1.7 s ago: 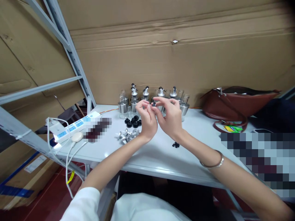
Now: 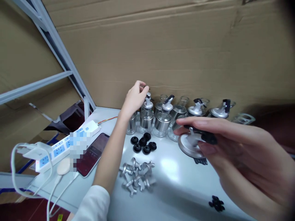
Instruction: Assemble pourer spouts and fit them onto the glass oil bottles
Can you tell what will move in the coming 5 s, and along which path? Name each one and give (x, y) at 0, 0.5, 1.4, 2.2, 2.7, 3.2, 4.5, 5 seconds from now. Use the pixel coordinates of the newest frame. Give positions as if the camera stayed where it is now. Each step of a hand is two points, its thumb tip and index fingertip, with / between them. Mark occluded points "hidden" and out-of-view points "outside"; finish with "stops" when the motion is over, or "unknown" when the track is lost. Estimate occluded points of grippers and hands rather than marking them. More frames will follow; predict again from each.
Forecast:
pourer spout with black lever and stopper: (194, 142) (187, 146) (194, 145) (246, 141) (261, 133) (279, 123) (206, 103) (198, 106)
glass oil bottle with steel sleeve: hidden hidden (133, 109) (113, 84) (206, 162) (209, 170) (197, 152) (193, 152)
left hand: (145, 88)/(146, 87) (146, 86)/(151, 88) (137, 96)/(138, 95) (120, 62)/(114, 70) (266, 151)/(253, 130) (280, 174)/(259, 143) (199, 96)/(207, 116) (192, 99)/(204, 117)
right hand: (200, 146)/(199, 124) (191, 150)/(184, 135) (194, 146)/(186, 138) (224, 136)/(227, 120) unknown

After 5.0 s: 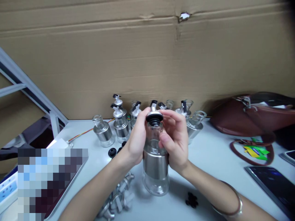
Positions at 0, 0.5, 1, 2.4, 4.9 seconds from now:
pourer spout with black lever and stopper: (154, 114) (154, 111) (157, 117) (136, 111) (101, 112)
glass oil bottle with steel sleeve: (155, 161) (157, 159) (158, 165) (134, 157) (107, 130)
left hand: (150, 107)/(161, 123) (150, 104)/(160, 119) (154, 110)/(161, 133) (137, 99)/(150, 121) (80, 99)/(88, 103)
right hand: (160, 134)/(162, 113) (154, 130)/(155, 112) (161, 129)/(161, 118) (223, 123)/(204, 113) unknown

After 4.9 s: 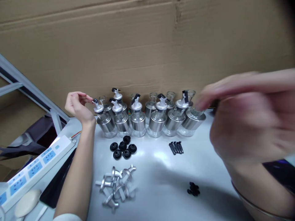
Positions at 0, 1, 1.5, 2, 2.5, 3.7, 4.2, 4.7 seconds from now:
silver pourer spout body: (129, 171) (128, 163) (130, 158) (136, 154) (159, 153) (173, 167) (173, 165) (163, 154)
small black spout cap: hidden hidden hidden hidden hidden (185, 180) (175, 179) (164, 179)
left hand: (77, 94)/(85, 98) (84, 94)/(93, 98) (93, 93)/(100, 95) (100, 98)/(105, 97) (153, 172)/(168, 147) (164, 184)/(172, 192) (166, 181)/(172, 191) (157, 168)/(165, 179)

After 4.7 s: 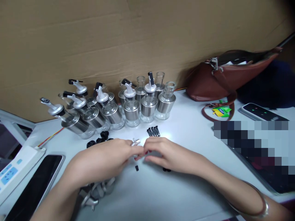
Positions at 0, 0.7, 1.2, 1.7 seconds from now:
silver pourer spout body: (135, 144) (137, 145) (139, 148) (141, 150)
small black spout cap: (137, 168) (144, 141) (144, 141) (146, 145)
left hand: (130, 159)/(138, 167) (127, 158)/(134, 167) (126, 163)/(136, 172) (130, 167)/(140, 176)
right hand: (145, 159)/(140, 159) (146, 143)/(140, 146) (146, 144)/(147, 143) (147, 146)/(143, 145)

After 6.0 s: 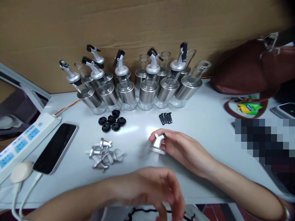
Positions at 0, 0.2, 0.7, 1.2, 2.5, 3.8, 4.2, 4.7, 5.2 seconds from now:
silver pourer spout body: (158, 145) (159, 142) (150, 146) (155, 133) (156, 138) (154, 145) (155, 142) (151, 141) (151, 142)
small black spout cap: (165, 136) (166, 132) (155, 136) hidden (168, 138) hidden hidden hidden hidden
black ribbed rubber stopper: (121, 122) (121, 122) (121, 122) hidden (146, 140) (147, 146) (149, 143) (150, 142) (151, 145)
left hand: (155, 170)/(160, 185) (160, 158)/(165, 158) (156, 149)/(154, 167) (133, 133)/(127, 139) (143, 145)/(148, 138) (149, 152)/(153, 145) (146, 146)/(150, 138) (151, 144)/(147, 141) (152, 148)/(147, 141)
right hand: (161, 132)/(154, 141) (162, 128)/(155, 139) (154, 134)/(145, 139) (159, 131)/(157, 128) (160, 138)/(160, 137) (155, 145)/(153, 146) (156, 142)/(149, 142) (155, 144)/(147, 139) (156, 150)/(146, 141)

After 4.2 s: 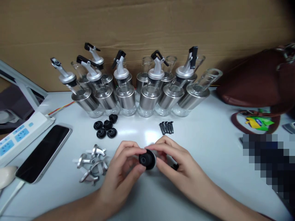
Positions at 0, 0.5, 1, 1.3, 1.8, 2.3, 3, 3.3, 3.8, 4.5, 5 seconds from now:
silver pourer spout body: (153, 159) (149, 156) (148, 158) (147, 157) (147, 159) (147, 163) (146, 157) (148, 150) (146, 153) (142, 150) (148, 156)
small black spout cap: hidden hidden hidden hidden hidden hidden hidden (146, 141) (144, 139) (138, 137) (148, 143)
black ribbed rubber stopper: (146, 160) (147, 159) (148, 161) (148, 162) (147, 163) (146, 168) (147, 164) (147, 159) (146, 163) (141, 158) (145, 163)
black spout lever: (162, 128) (162, 128) (162, 128) (162, 128) (162, 128) (162, 128) (162, 128) (162, 128) (162, 128) (156, 131) (155, 143)
left hand: (141, 162)/(147, 155) (148, 162)/(144, 155) (149, 167)/(144, 156) (148, 168)/(142, 156) (149, 169)/(141, 157) (149, 178)/(138, 162) (143, 171)/(135, 162) (144, 165)/(143, 153) (148, 170)/(152, 150) (144, 163)/(146, 151) (147, 167)/(153, 162)
right hand: (154, 157)/(146, 157) (153, 160)/(144, 152) (153, 167)/(143, 155) (153, 166)/(143, 155) (154, 169)/(141, 158) (153, 179)/(141, 168) (154, 175)/(148, 163) (151, 167)/(151, 154) (152, 167)/(149, 158) (160, 149)/(158, 137) (163, 148)/(162, 150)

